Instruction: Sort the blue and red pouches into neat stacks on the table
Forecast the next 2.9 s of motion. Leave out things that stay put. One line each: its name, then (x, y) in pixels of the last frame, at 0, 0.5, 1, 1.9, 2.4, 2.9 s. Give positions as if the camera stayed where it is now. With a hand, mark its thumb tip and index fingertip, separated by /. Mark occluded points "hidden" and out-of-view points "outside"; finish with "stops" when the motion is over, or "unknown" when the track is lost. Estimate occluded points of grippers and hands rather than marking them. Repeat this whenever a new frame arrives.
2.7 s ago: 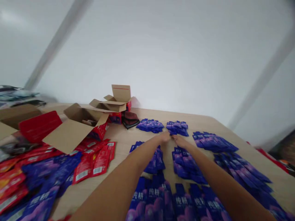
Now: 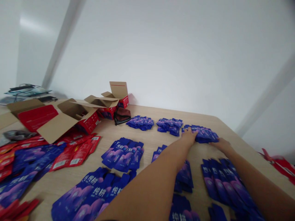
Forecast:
left hand: (196, 139)/(198, 132) (198, 145)/(189, 130) (198, 143)/(197, 129) unknown

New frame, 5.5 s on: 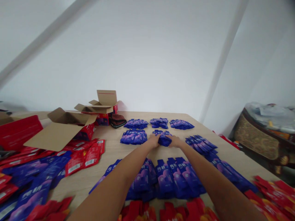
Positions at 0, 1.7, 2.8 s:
stack of blue pouches: (201, 144) (206, 143) (194, 136)
left hand: (159, 146)/(161, 134) (201, 152)/(200, 142) (191, 142)/(190, 134)

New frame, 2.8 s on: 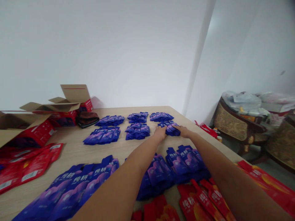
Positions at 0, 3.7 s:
stack of blue pouches: (170, 128) (152, 137)
stack of blue pouches: (69, 189) (73, 182)
left hand: (166, 135)/(167, 127) (74, 180)/(81, 164)
right hand: (181, 135)/(173, 126) (88, 169)/(96, 166)

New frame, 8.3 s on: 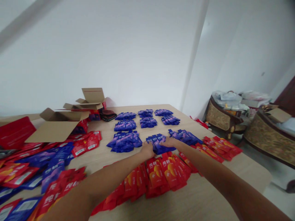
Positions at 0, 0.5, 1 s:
stack of blue pouches: (159, 144) (158, 142) (154, 136)
left hand: (156, 157)/(151, 144) (156, 154)/(152, 142) (151, 145)/(148, 135)

